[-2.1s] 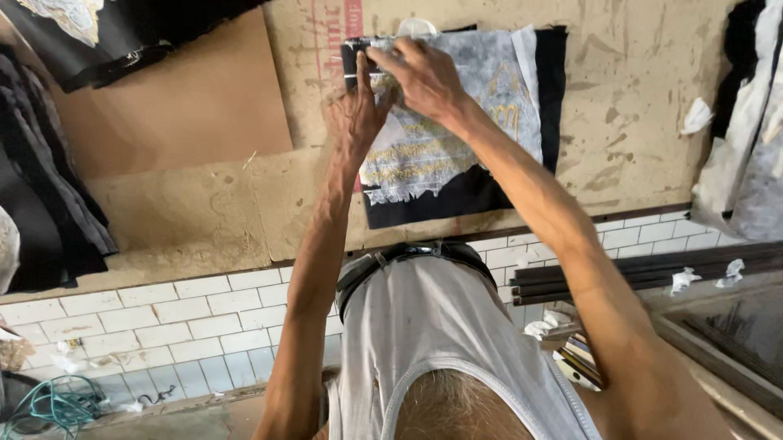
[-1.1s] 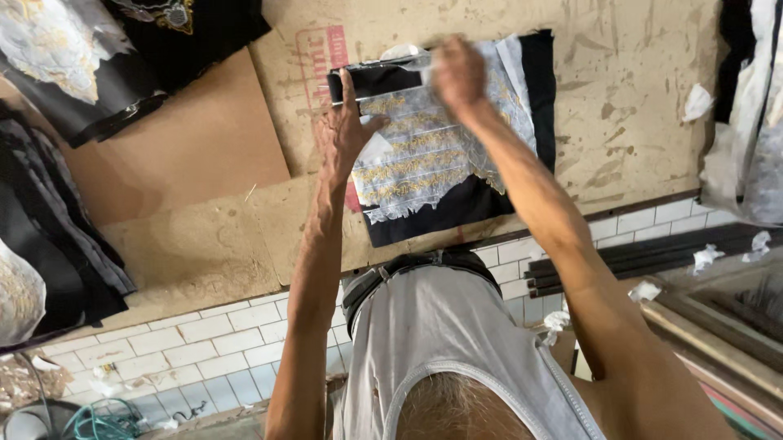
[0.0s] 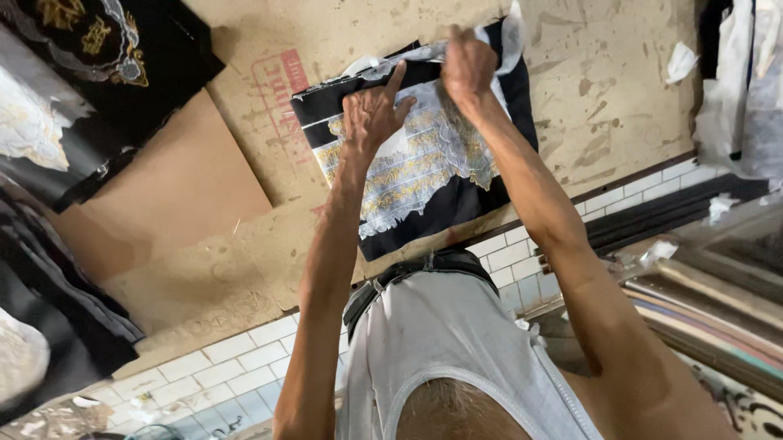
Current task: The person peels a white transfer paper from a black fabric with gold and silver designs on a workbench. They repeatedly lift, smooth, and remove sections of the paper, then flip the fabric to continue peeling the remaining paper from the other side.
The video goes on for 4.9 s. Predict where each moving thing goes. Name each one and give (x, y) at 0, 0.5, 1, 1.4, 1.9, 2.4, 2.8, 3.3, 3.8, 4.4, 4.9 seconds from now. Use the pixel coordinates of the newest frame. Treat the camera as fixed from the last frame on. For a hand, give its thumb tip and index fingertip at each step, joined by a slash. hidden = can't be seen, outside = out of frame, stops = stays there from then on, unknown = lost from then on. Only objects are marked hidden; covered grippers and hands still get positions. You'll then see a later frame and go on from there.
torn wad of white paper: (504, 43) (522, 45) (588, 77) (432, 185) (362, 135) (400, 82) (401, 72) (390, 123) (231, 126) (478, 220) hidden
short strip of white paper: hidden hidden (581, 36) (579, 71) (552, 44) (457, 62) (463, 85) (490, 176) (441, 125) (495, 220) hidden
left hand: (419, 95)/(407, 50) (415, 90)/(404, 48) (408, 96)/(398, 54) (439, 182)/(437, 156) (359, 122)/(352, 122) (406, 78)/(390, 68) (424, 76)/(390, 68) (401, 120)/(391, 97) (255, 120)/(245, 106) (467, 226)/(471, 183) (455, 128)/(460, 75)
right hand: (453, 32)/(450, 10) (498, 49)/(504, 32) (608, 87)/(604, 84) (452, 180)/(446, 164) (552, 52)/(558, 22) (420, 100)/(428, 86) (442, 133)/(445, 128) (479, 155)/(482, 151) (433, 114)/(443, 121) (483, 196)/(473, 192) (541, 179)/(551, 167)

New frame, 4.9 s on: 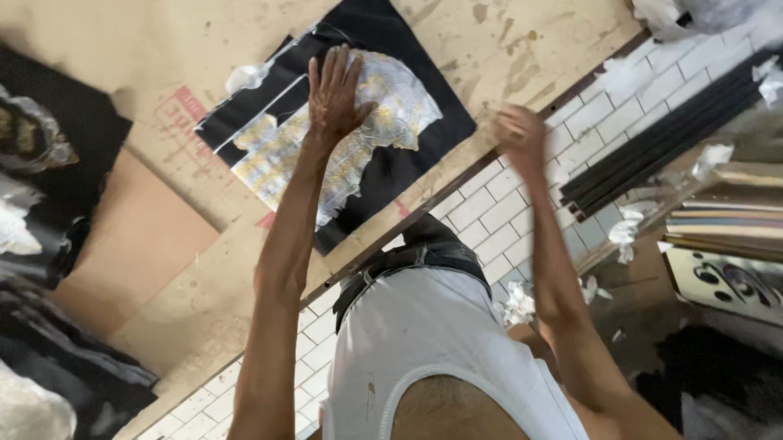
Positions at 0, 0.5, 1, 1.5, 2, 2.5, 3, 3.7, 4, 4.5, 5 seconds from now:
black fabric with gold and silver embroidery: (336, 125) (336, 125) (336, 125) (336, 125) (336, 125) (336, 125) (336, 125) (336, 125) (328, 135) (319, 141) (321, 139)
thin strip of white paper: (422, 104) (405, 91) (426, 115) (431, 120) (648, 61) (640, 79) hidden hidden hidden hidden hidden
left hand: (380, 103)/(359, 51) (416, 113)/(382, 36) (413, 110)/(379, 40) (403, 104)/(377, 43) (425, 162)/(410, 110) (419, 149)/(414, 138) (424, 161)/(409, 115) (435, 145)/(434, 141) (425, 143)/(423, 142) (427, 111)/(420, 113) (419, 117)/(419, 122)
right hand: (482, 122)/(487, 106) (385, 64)/(391, 65) (426, 122)/(436, 113) (430, 151)/(430, 145) (535, 149)/(548, 129) (457, 126)/(462, 107) (423, 117)/(425, 111) (496, 155)/(502, 137) (455, 121)/(463, 114) (430, 148)/(433, 128) (433, 151)/(443, 118)

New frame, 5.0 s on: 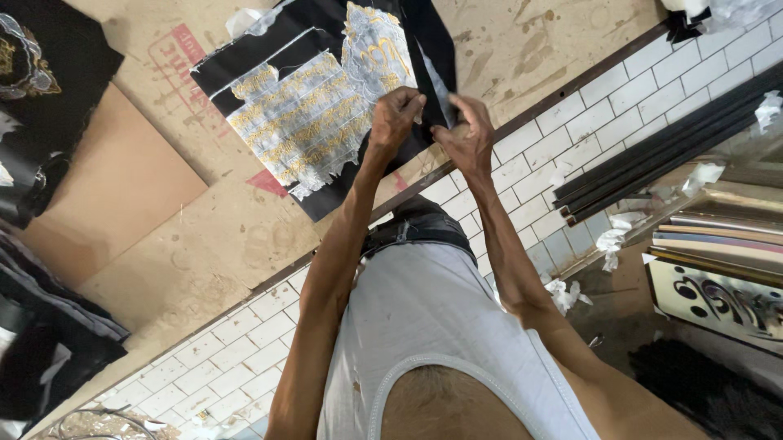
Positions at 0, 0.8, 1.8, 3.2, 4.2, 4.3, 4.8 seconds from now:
black fabric with gold and silver embroidery: (323, 100) (274, 153) (238, 164) stops
torn piece of white paper: hidden (386, 167) (355, 182) (363, 152) (380, 148) (392, 122) (412, 119)
left hand: (425, 93)/(425, 99) (126, 295)/(124, 292) (327, 187)/(310, 157) (344, 212)/(318, 154) (358, 197)/(331, 157) stops
right hand: (437, 130)/(450, 95) (384, 163)/(378, 125) (355, 179)/(348, 171) (362, 177)/(362, 161) (375, 152)/(381, 155) (398, 117)/(403, 128) (402, 146)/(416, 111)

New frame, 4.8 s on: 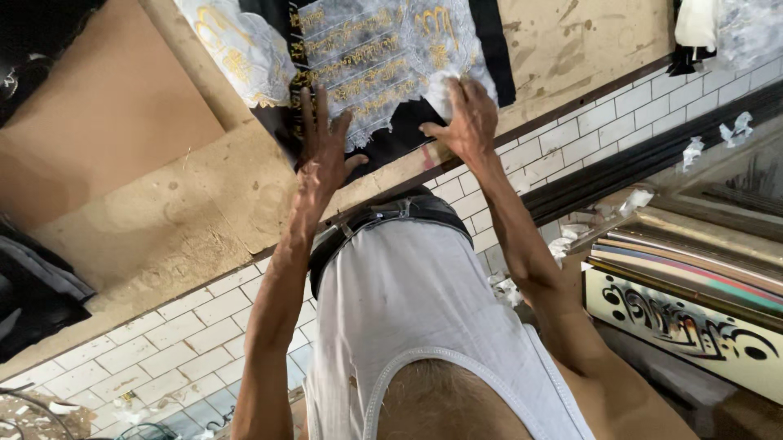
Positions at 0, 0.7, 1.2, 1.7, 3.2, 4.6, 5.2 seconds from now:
black fabric with gold and silver embroidery: (361, 67) (361, 67) (286, 33) (321, 8) (346, 54) stops
torn piece of white paper: (445, 92) (586, 132) hidden hidden hidden hidden hidden
long torn strip of white paper: hidden hidden outside outside (467, 104) (489, 121) (497, 101)
left hand: (368, 164)/(352, 111) (350, 153)/(322, 88) outside outside (413, 11)/outside (460, 18)/outside (461, 43)/outside
right hand: (427, 118)/(451, 84) (599, 118)/(608, 115) (427, 9)/outside outside (462, 94)/(454, 90) (457, 89)/(456, 79) (448, 79)/(452, 71)

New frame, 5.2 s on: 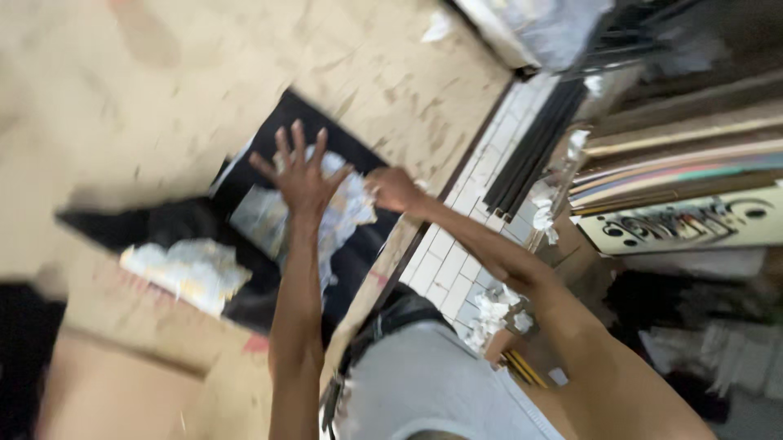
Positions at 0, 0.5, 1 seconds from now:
long torn strip of white paper: (410, 186) (421, 209) (491, 267)
right hand: (363, 193)/(362, 185) (374, 247)/(373, 240) (487, 268)/(484, 264)

